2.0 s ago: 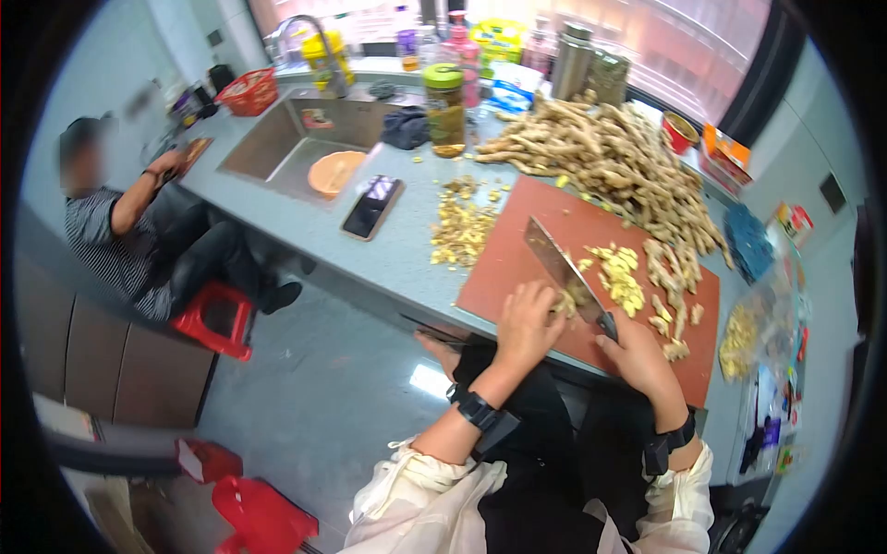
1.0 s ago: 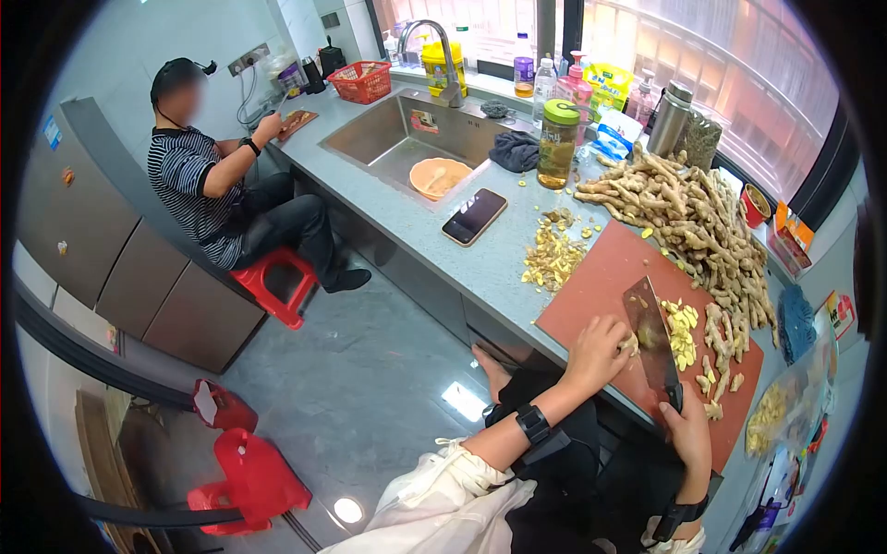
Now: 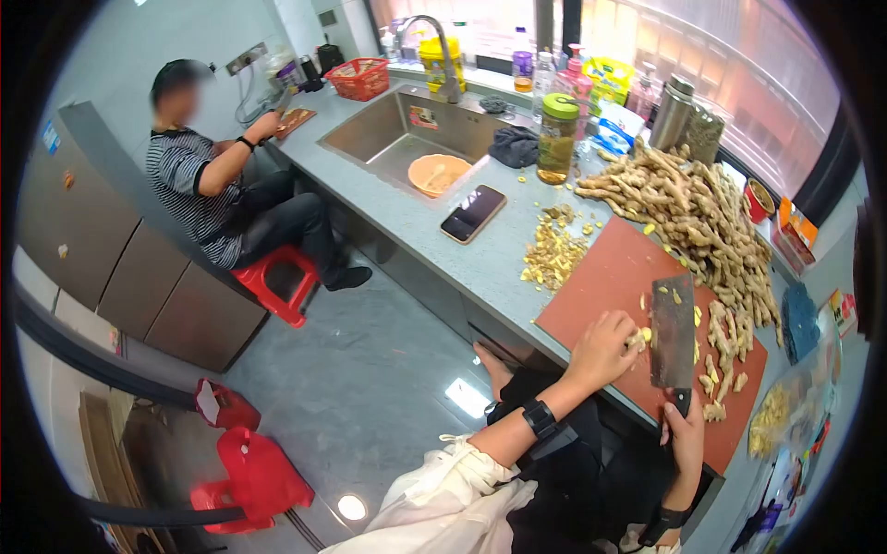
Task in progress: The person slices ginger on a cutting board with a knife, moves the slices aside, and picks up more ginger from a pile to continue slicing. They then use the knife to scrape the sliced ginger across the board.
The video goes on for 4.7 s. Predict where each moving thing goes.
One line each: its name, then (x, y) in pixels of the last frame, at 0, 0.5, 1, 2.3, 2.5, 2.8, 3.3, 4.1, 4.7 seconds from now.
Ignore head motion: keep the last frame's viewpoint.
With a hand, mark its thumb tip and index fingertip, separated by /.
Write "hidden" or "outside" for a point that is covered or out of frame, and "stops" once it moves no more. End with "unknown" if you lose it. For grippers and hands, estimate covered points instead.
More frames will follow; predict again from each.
steel cleaver with black handle: (674, 338) (678, 338) (678, 341) (691, 350) (688, 349) (689, 343) (687, 337) (667, 327) (664, 325)
right hand: (667, 403)/(669, 393) (668, 400)/(669, 387) (664, 399)/(666, 393) (669, 398)/(671, 388) (669, 400)/(670, 388) (671, 399)/(671, 390) (675, 399)/(671, 390) (678, 396)/(682, 380) (677, 396)/(683, 375)

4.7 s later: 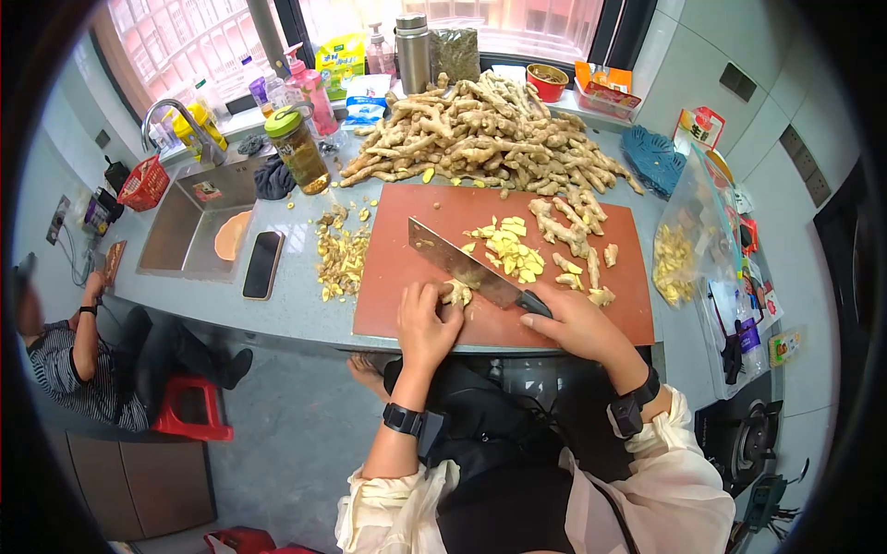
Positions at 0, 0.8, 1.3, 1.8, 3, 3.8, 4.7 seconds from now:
steel cleaver with black handle: (467, 266) (461, 269) (431, 261) (468, 269) (453, 272) (461, 269) (459, 267)
right hand: (526, 323)/(523, 297) (523, 323)/(523, 297) (482, 306)/(496, 291) (524, 320)/(531, 304) (507, 319)/(516, 302) (519, 322)/(522, 304) (510, 318)/(519, 301)

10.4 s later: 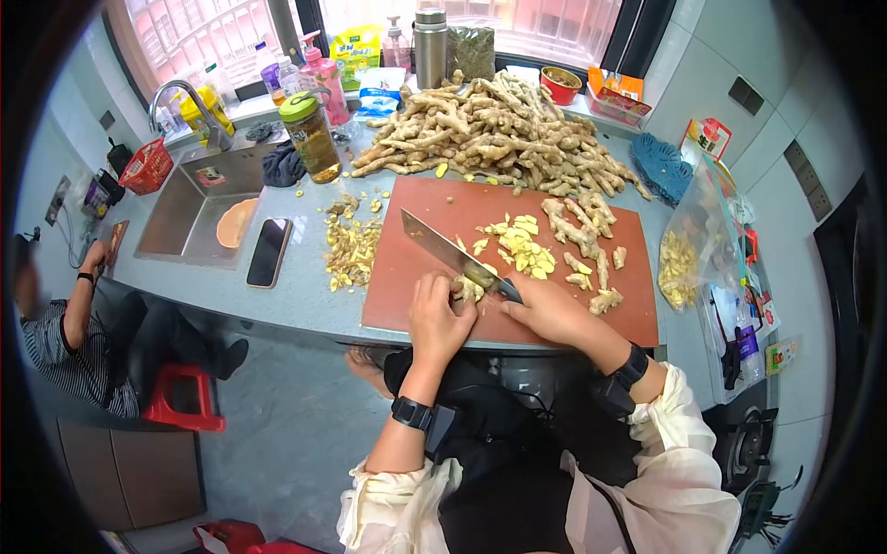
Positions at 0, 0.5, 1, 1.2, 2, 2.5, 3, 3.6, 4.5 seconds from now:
steel cleaver with black handle: (455, 255) (497, 254) (504, 254) (498, 256) (478, 261) (488, 252) (478, 261) (473, 263) (451, 259)
right hand: (502, 307)/(510, 291) (537, 316)/(543, 305) (546, 317)/(552, 310) (545, 319)/(551, 308) (532, 314)/(541, 299) (534, 312)/(541, 301) (535, 319)/(540, 299) (535, 317)/(545, 299) (499, 307)/(512, 292)

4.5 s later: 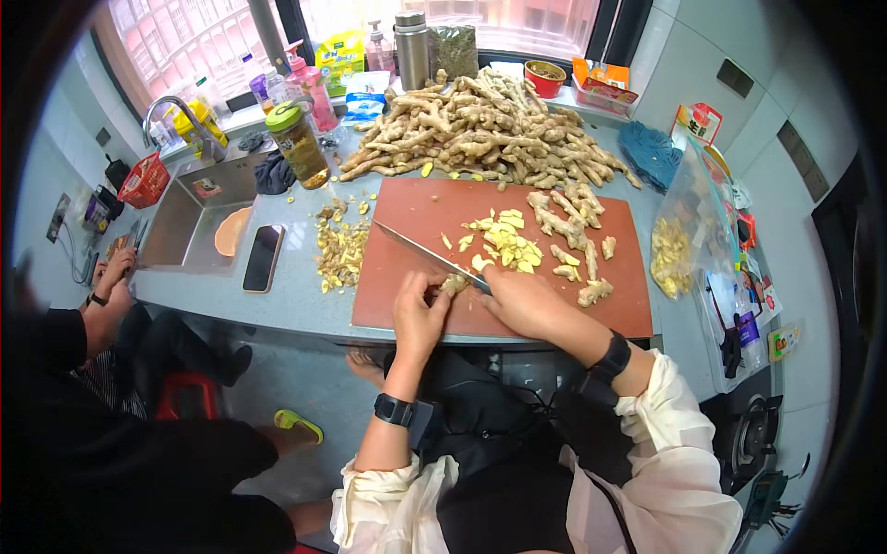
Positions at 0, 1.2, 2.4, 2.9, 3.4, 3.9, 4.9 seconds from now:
steel cleaver with black handle: (434, 256) (455, 269) (451, 267) (449, 270) (450, 271) (458, 264) (444, 276)
left hand: (448, 289)/(442, 280) (456, 307)/(447, 302) stops
right hand: (483, 301)/(497, 286) (517, 319)/(528, 299) (513, 317)/(522, 299) (512, 318)/(525, 302) (506, 317)/(518, 303) (521, 319)/(521, 298) (496, 321)/(505, 303)

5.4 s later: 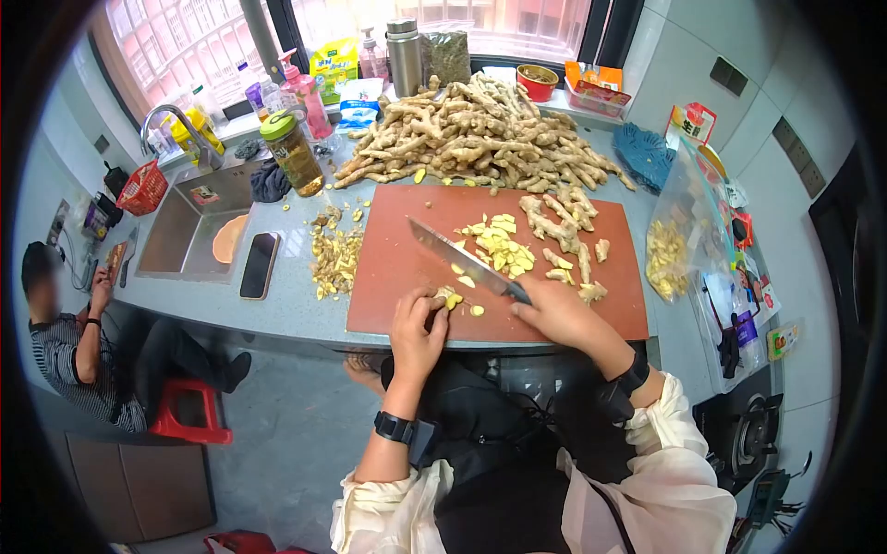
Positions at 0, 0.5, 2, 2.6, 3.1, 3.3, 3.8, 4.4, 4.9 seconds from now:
steel cleaver with black handle: (464, 259) (463, 272) (481, 249) (462, 256) (440, 247) (459, 256) stops
small knob of ginger: (448, 298) (446, 298) (459, 279) stops
left hand: (445, 312)/(438, 305) (447, 311)/(438, 301) (451, 287)/(449, 282) stops
right hand: (514, 311)/(520, 295) (511, 331)/(508, 321) (537, 305)/(528, 283) (519, 304)/(527, 293) (491, 299)/(496, 283) (509, 306)/(513, 294) (521, 308)/(525, 296) stops

